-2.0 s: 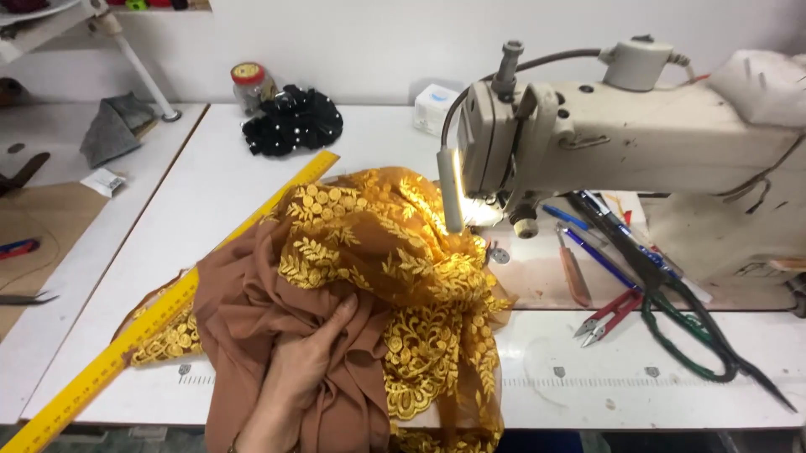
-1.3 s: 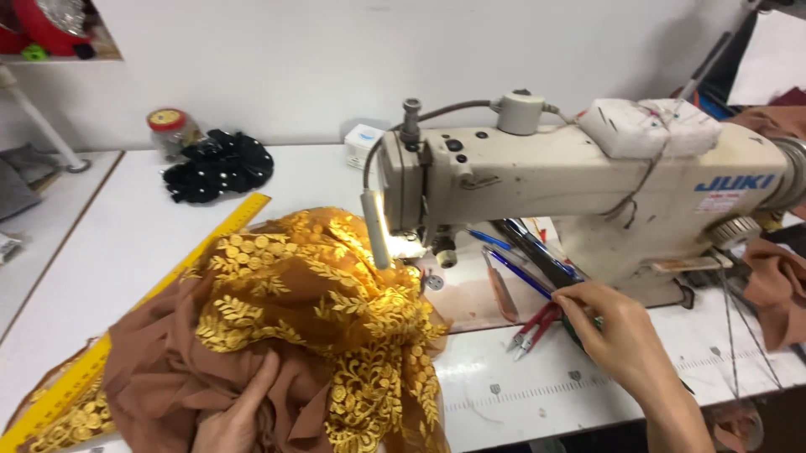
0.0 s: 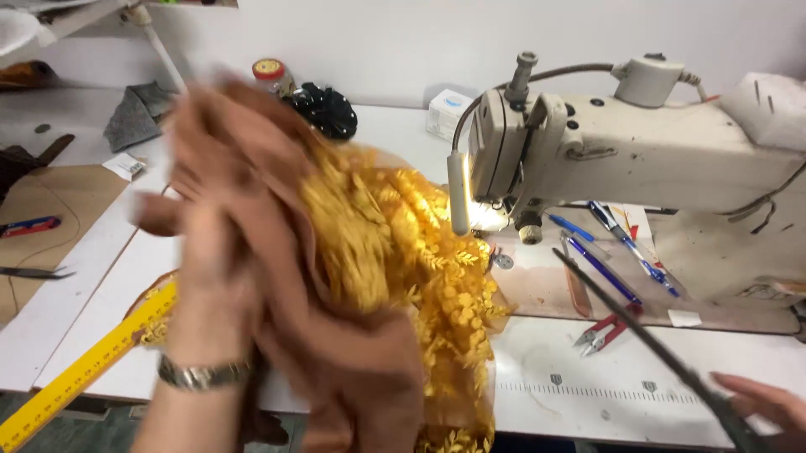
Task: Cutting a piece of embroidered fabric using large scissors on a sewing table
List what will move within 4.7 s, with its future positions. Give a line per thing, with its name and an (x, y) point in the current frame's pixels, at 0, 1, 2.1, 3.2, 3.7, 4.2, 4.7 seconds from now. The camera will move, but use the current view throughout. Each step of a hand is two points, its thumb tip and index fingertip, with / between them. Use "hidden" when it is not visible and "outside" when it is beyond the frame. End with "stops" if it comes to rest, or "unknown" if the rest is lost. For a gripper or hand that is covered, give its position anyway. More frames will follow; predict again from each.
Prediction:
large black scissors with green handles: (674, 365) (405, 281) (525, 342) (545, 366) (544, 369) (538, 370) (537, 363)
gold embroidered fabric with brown lining: (340, 264) (329, 313) (338, 298) stops
left hand: (246, 171)/(257, 155) (295, 306)/(316, 293) (322, 305)/(335, 300) (341, 308)/(336, 294) (338, 310)/(337, 297) (333, 305)/(332, 295) (332, 302)/(333, 292)
right hand: (739, 429)/(710, 375) (406, 331)/(404, 322) (542, 365)/(535, 358) (594, 391)/(547, 386) (589, 392)/(542, 365) (590, 394)/(541, 365) (585, 391)/(549, 402)

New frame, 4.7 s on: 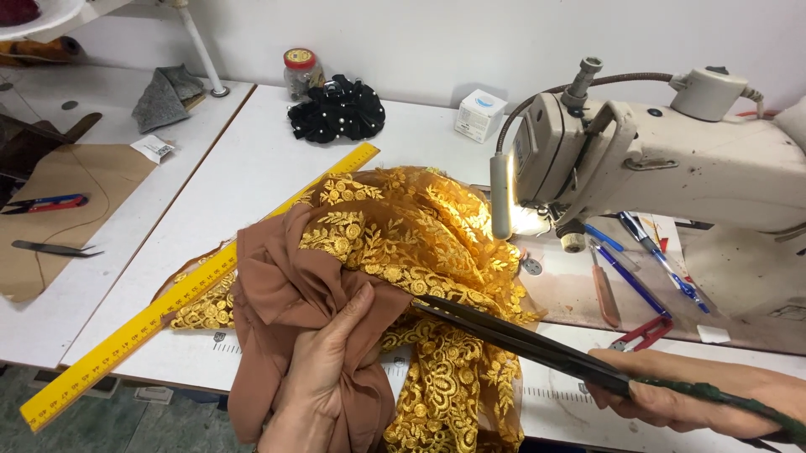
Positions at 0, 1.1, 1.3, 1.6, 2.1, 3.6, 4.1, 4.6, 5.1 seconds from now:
large black scissors with green handles: (589, 369) (588, 365) (590, 364) (592, 363) (594, 362) (597, 359) (603, 356) (596, 368) (579, 366)
left hand: (368, 295)/(364, 285) (392, 314)/(380, 289) (393, 317)/(380, 291) (393, 318)/(383, 298) (393, 320)/(385, 296) (393, 322)/(384, 295) (390, 320)/(378, 291) (379, 310)/(367, 281) (387, 314)/(372, 283)
right hand: (631, 400)/(585, 408) (628, 396)/(579, 352) (637, 398)/(587, 349) (637, 395)/(586, 353) (629, 390)/(588, 368) (609, 398)/(603, 387) (633, 396)/(600, 363) (642, 401)/(591, 356) (599, 394)/(566, 385)

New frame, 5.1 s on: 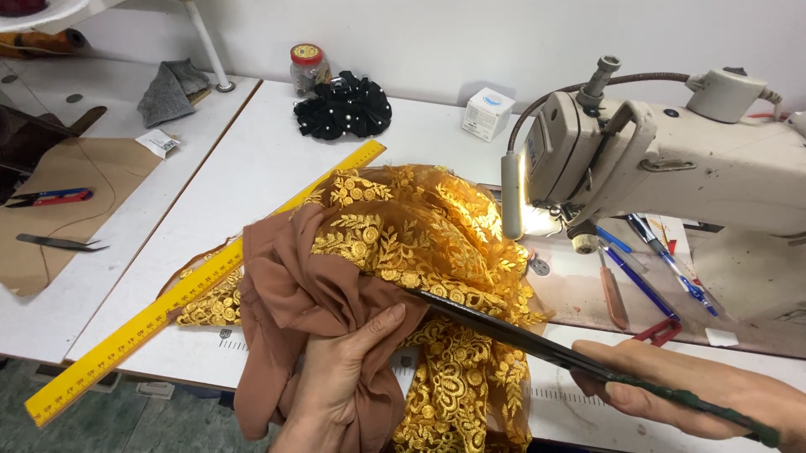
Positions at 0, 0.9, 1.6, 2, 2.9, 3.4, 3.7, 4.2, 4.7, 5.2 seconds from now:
left hand: (397, 313)/(380, 281) (390, 314)/(372, 282) (392, 312)/(373, 281) (380, 307)/(363, 280) (383, 321)/(367, 298) (394, 322)/(371, 295) (396, 320)/(381, 301) (398, 321)/(381, 298) (400, 315)/(380, 293) (392, 307)/(378, 288)
right hand: (610, 395)/(575, 386) (607, 395)/(578, 397) (606, 396)/(581, 378) (599, 392)/(586, 393) (613, 394)/(570, 350) (606, 394)/(571, 350) (602, 394)/(567, 361) (598, 394)/(570, 364) (601, 400)/(564, 352) (607, 395)/(569, 355)

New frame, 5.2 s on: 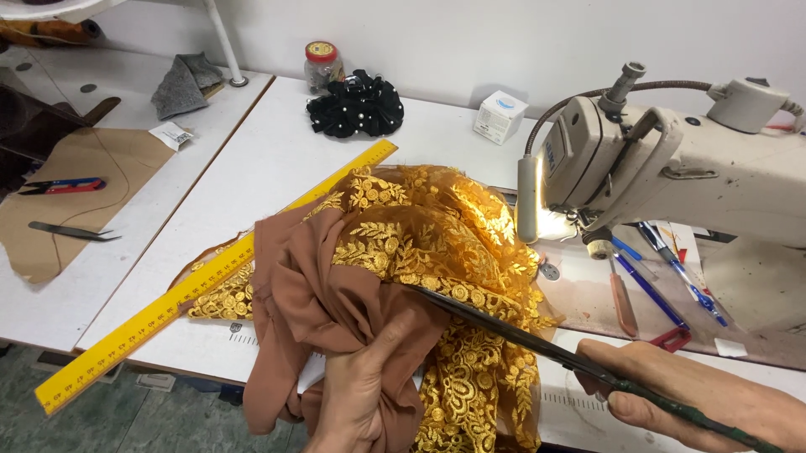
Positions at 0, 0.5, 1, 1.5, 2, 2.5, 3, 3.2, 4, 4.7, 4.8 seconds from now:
left hand: (404, 306)/(389, 287) (392, 311)/(381, 295) (401, 314)/(374, 284) (404, 318)/(385, 292) (404, 318)/(385, 291) (405, 318)/(384, 288) (407, 321)/(391, 297) (406, 321)/(392, 298) (410, 319)/(377, 280) stops
right hand: (616, 401)/(578, 360) (621, 404)/(583, 370) (615, 407)/(583, 393) (616, 401)/(599, 405) (619, 402)/(601, 388) (618, 407)/(601, 389) (638, 403)/(592, 349) (634, 402)/(594, 344) (612, 394)/(609, 393) (610, 390)/(607, 392) (606, 390)/(605, 390)

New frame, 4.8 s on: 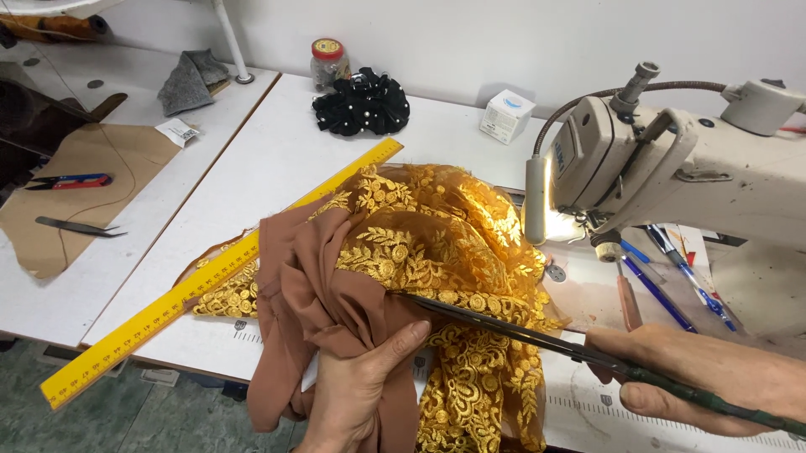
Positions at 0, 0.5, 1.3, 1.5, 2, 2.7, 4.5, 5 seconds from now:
large black scissors with green handles: (597, 357) (595, 357) (483, 300) (482, 291) (473, 284) (469, 279) hidden hidden
gold embroidered fabric with brown lining: (398, 294) (397, 295) (403, 299) (402, 301) (402, 301) (400, 304) (414, 299) (414, 299)
left hand: (421, 326)/(387, 287) (422, 329)/(388, 286) (424, 331)/(422, 306) (413, 330)/(400, 296) (380, 331)/(376, 295) (384, 338)/(373, 304) (464, 324)/(439, 287) (462, 340)/(439, 300)
right hand: (617, 397)/(614, 396) (607, 394)/(620, 393) (484, 342)/(500, 326) (479, 327)/(504, 329) (476, 315)/(500, 322) (470, 313)/(490, 313) unknown

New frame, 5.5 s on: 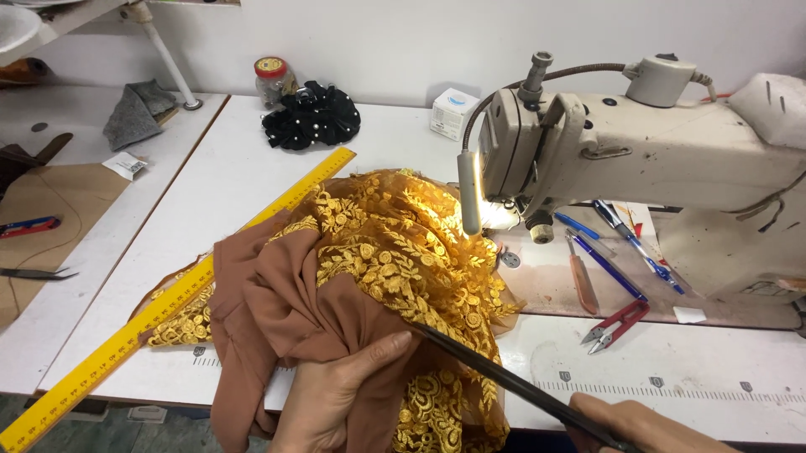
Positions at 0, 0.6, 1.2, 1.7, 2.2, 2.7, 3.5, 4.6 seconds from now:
large black scissors with green handles: (577, 422) (575, 397) (583, 407) (580, 401) (579, 403) (574, 404) (575, 401) (570, 396)
left hand: (406, 335)/(391, 305) (404, 306)/(366, 268) (403, 306)/(371, 272) (411, 330)/(391, 305) (406, 321)/(388, 299) (396, 308)/(377, 292) (394, 308)/(366, 279) (395, 313)/(383, 300)
right hand: (572, 443)/(593, 446) (603, 431)/(573, 376) (596, 434)/(581, 436) (590, 427)/(578, 436) (606, 437)/(571, 381) (596, 433)/(561, 394) (591, 429)/(560, 397) (592, 429)/(562, 377)

